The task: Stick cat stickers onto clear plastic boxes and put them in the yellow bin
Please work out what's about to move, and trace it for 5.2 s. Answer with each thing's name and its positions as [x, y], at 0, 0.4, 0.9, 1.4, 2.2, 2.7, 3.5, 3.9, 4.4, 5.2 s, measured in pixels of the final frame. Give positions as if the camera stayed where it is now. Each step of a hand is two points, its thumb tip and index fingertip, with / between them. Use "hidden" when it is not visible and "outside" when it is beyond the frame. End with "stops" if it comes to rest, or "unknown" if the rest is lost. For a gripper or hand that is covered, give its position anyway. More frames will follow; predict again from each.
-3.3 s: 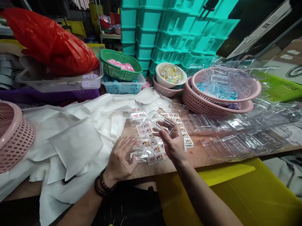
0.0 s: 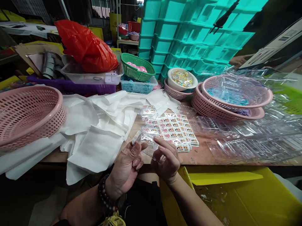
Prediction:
clear plastic box: [147, 139] [144, 130] [133, 137] [64, 100] [27, 119] hidden hidden hidden hidden hidden
white backing paper: [96, 149] [95, 148] [100, 151] [97, 133] [98, 100] [92, 96] [85, 90] stops
cat sticker sheet: [173, 133] [173, 133] [173, 133] [173, 133] [173, 133] [173, 132] [195, 120] [154, 169] [136, 189] [135, 185]
left hand: [142, 142]/[142, 144] [120, 163]/[118, 147] [108, 168]/[121, 149] [110, 154]/[114, 141] [103, 122]/[115, 115] unknown
right hand: [157, 151]/[156, 151] [145, 131]/[149, 127] [137, 141]/[138, 131] [88, 94]/[92, 95] [141, 85]/[140, 87] [167, 129]/[174, 131] [203, 119]/[203, 121] [177, 154]/[176, 153] [155, 165]/[155, 168] [148, 170]/[147, 170]

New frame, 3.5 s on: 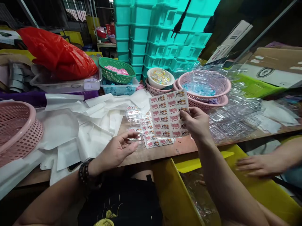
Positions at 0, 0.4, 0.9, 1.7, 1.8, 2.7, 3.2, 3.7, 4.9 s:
clear plastic box: [136, 141] [136, 141] [136, 141] [136, 141] [136, 141] [136, 141] [136, 141] [137, 141] [142, 149]
cat sticker sheet: [170, 114] [137, 168] [122, 190] [122, 187] [123, 186] [131, 168] [133, 163] [133, 169] [137, 170]
cat sticker: hidden hidden hidden hidden hidden [148, 142] [149, 139] hidden [145, 149]
left hand: [138, 142]/[139, 135] [135, 148]/[134, 140] [130, 162]/[131, 163] [129, 166]/[128, 169] [129, 167]/[128, 171] [131, 153]/[130, 157] [132, 150]/[132, 154] [128, 164]/[129, 169] [133, 168]/[134, 171]
right hand: [176, 113]/[177, 114] [153, 148]/[155, 147] [136, 162]/[139, 165] [133, 169]/[132, 169] [133, 169]/[131, 168] [144, 138]/[155, 127] [144, 140]/[155, 129] [137, 146]/[133, 140] [150, 147]/[153, 150]

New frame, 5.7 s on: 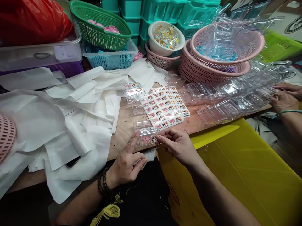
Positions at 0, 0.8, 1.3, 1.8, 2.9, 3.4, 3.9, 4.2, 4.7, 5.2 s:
clear plastic box: [141, 107] [141, 107] [141, 107] [141, 107] [141, 107] [156, 100] [141, 134] [146, 146] stops
cat sticker sheet: [147, 157] [149, 162] [147, 198] [152, 192] [134, 167] [134, 182] outside outside [139, 224] [139, 223]
cat sticker: hidden hidden hidden hidden hidden [194, 58] [183, 123] [178, 195] [149, 172] [147, 167]
left hand: [142, 159]/[145, 161] [140, 162]/[142, 163] [140, 181]/[139, 182] [143, 184]/[143, 181] [134, 158]/[135, 161] [132, 156]/[137, 156] [132, 170]/[145, 142] [135, 179]/[140, 147] [134, 170]/[138, 143] [135, 170]/[137, 143]
right hand: [155, 134]/[158, 137] [150, 169]/[150, 153] [145, 185]/[143, 178] [145, 190]/[151, 187] [179, 121]/[176, 109] [165, 97]/[195, 67] [169, 145]/[188, 128] [198, 195]/[198, 189] [162, 175]/[167, 163] [156, 166]/[162, 159]

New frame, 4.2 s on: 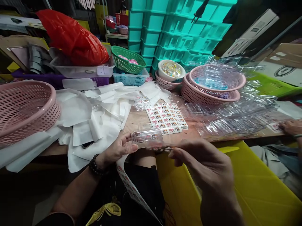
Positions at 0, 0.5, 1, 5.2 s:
cat sticker sheet: [134, 190] [136, 185] [135, 185] [146, 162]
cat sticker: [164, 149] [148, 141] [147, 140] hidden
left hand: [138, 146]/[143, 134] [138, 145]/[142, 134] [138, 146]/[141, 134] [158, 139]/[154, 144]
right hand: [174, 147]/[176, 146] [156, 138]/[161, 140] [153, 136]/[158, 140] [223, 197]/[221, 196]

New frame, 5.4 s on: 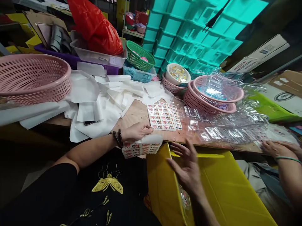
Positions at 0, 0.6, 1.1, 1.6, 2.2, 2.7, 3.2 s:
cat sticker sheet: [143, 146] [141, 143] [137, 155] [144, 151] [142, 157] [128, 149] [112, 137]
clear plastic box: [193, 125] [193, 125] [193, 125] [193, 125] [199, 127] [161, 123] [147, 121]
left hand: [155, 131]/[152, 134] [140, 142]/[139, 143] [143, 147]/[137, 148] [147, 145]/[140, 145] [142, 143]/[139, 142] [138, 115]/[144, 127] [140, 114]/[144, 124]
right hand: [169, 157]/[183, 138] [144, 142]/[147, 144] [151, 148]/[152, 149] [157, 143]/[157, 146] [198, 128]/[212, 123] [167, 134]/[170, 128] [159, 136]/[156, 132]

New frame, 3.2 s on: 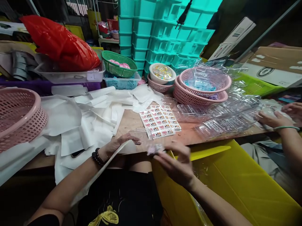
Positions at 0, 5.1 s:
cat sticker sheet: [104, 169] [170, 160]
left hand: [130, 132]/[137, 140] [177, 126]/[160, 113]
right hand: [157, 154]/[151, 152] [182, 100]/[176, 102]

